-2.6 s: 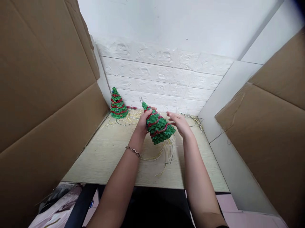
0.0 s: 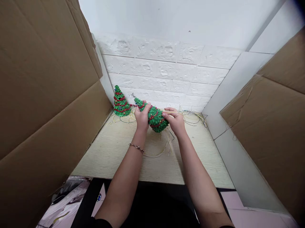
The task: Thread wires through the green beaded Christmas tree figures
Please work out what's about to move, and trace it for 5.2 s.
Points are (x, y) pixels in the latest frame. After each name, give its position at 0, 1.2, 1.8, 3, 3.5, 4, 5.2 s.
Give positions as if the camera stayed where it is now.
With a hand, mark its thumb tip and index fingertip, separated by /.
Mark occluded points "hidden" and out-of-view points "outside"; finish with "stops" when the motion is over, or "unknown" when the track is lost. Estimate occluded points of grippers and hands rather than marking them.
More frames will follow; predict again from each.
thin gold wire: (172, 113) (171, 113) (170, 114) (173, 118) (177, 114) (178, 117) (171, 113)
right hand: (162, 114)/(161, 114) (162, 114)/(161, 115) (161, 114)/(160, 118) (161, 113)/(160, 107) (165, 111)/(173, 102) (171, 109)/(167, 103) (166, 111)/(165, 112)

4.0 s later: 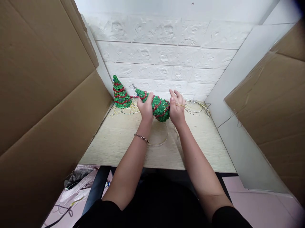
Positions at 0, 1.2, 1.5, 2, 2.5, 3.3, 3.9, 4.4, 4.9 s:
thin gold wire: (179, 105) (171, 101) (169, 99) (169, 102) (168, 104) hidden hidden hidden hidden
left hand: (153, 92)/(148, 93) (150, 92)/(146, 93) (150, 93)/(146, 94) (151, 93)/(147, 94) (152, 92)/(147, 93) (151, 90)/(146, 89) (153, 91)/(151, 86) (152, 90)/(148, 83) (151, 91)/(147, 85)
right hand: (171, 97)/(167, 91) (166, 99)/(165, 100) (171, 97)/(169, 97) (165, 101)/(164, 103) (162, 103)/(160, 107) (179, 94)/(166, 101) (184, 96)/(175, 96) stops

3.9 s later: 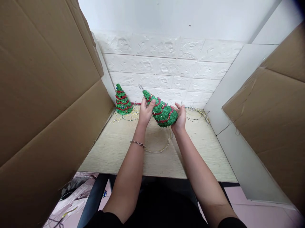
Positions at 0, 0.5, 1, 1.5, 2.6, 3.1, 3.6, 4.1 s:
left hand: (155, 99)/(153, 94) (153, 99)/(149, 91) (153, 100)/(149, 93) (152, 101)/(151, 100) unknown
right hand: (184, 104)/(175, 104) (183, 104)/(176, 104) (185, 106)/(177, 103) (183, 106)/(180, 102) (182, 107)/(178, 103) (179, 107)/(176, 103) (178, 107)/(176, 104) (177, 108)/(175, 105)

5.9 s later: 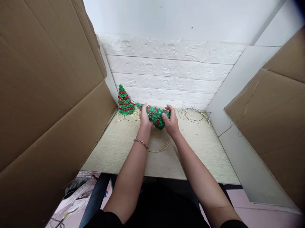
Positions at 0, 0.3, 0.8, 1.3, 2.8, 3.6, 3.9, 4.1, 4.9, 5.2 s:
green beaded Christmas tree with silver star: (155, 117) (152, 113) (151, 113) (152, 114) (156, 115) (158, 115) (153, 113) (147, 112) stops
thin gold wire: (162, 150) (162, 150) (162, 150) (162, 150) (162, 150) (162, 150) (162, 150) (162, 150) (159, 150) (154, 154)
right hand: (164, 113)/(167, 105) (165, 111)/(160, 110) (154, 126)/(157, 119) (161, 126)/(158, 122) (164, 121)/(166, 122) (167, 121)/(168, 123) (168, 117)/(167, 117) (166, 117)/(168, 113) (162, 149)/(161, 149) (158, 153)/(156, 153)

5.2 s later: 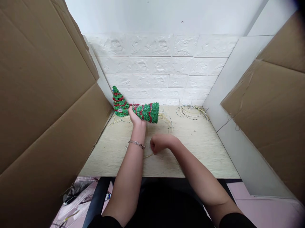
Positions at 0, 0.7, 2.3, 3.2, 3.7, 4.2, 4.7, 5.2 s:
green beaded Christmas tree with silver star: (144, 112) (145, 112) (152, 116) stops
thin gold wire: (151, 155) (159, 128) hidden (182, 108) stops
left hand: (132, 106)/(137, 103) (132, 106)/(137, 104) (141, 102)/(143, 106) (138, 102)/(141, 106) stops
right hand: (157, 153)/(155, 153) (161, 123)/(160, 127) unknown

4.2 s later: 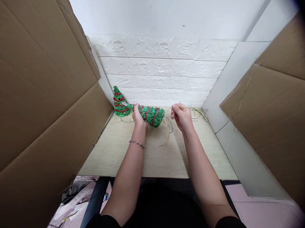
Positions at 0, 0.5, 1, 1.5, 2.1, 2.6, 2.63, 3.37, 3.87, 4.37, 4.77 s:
thin gold wire: (183, 108) (184, 107) (183, 108) (182, 108) (183, 108) (182, 109) (182, 109) (179, 108) (177, 113) (180, 121) (176, 123)
right hand: (172, 105)/(173, 107) (171, 106)/(175, 108) (171, 109)/(176, 111) (169, 110)/(175, 112) (170, 110)/(175, 111) (169, 108)/(173, 110) (169, 108)/(173, 110) (165, 109)/(165, 110) (160, 113)/(160, 113) (162, 114)/(166, 115) (164, 111)/(162, 109)

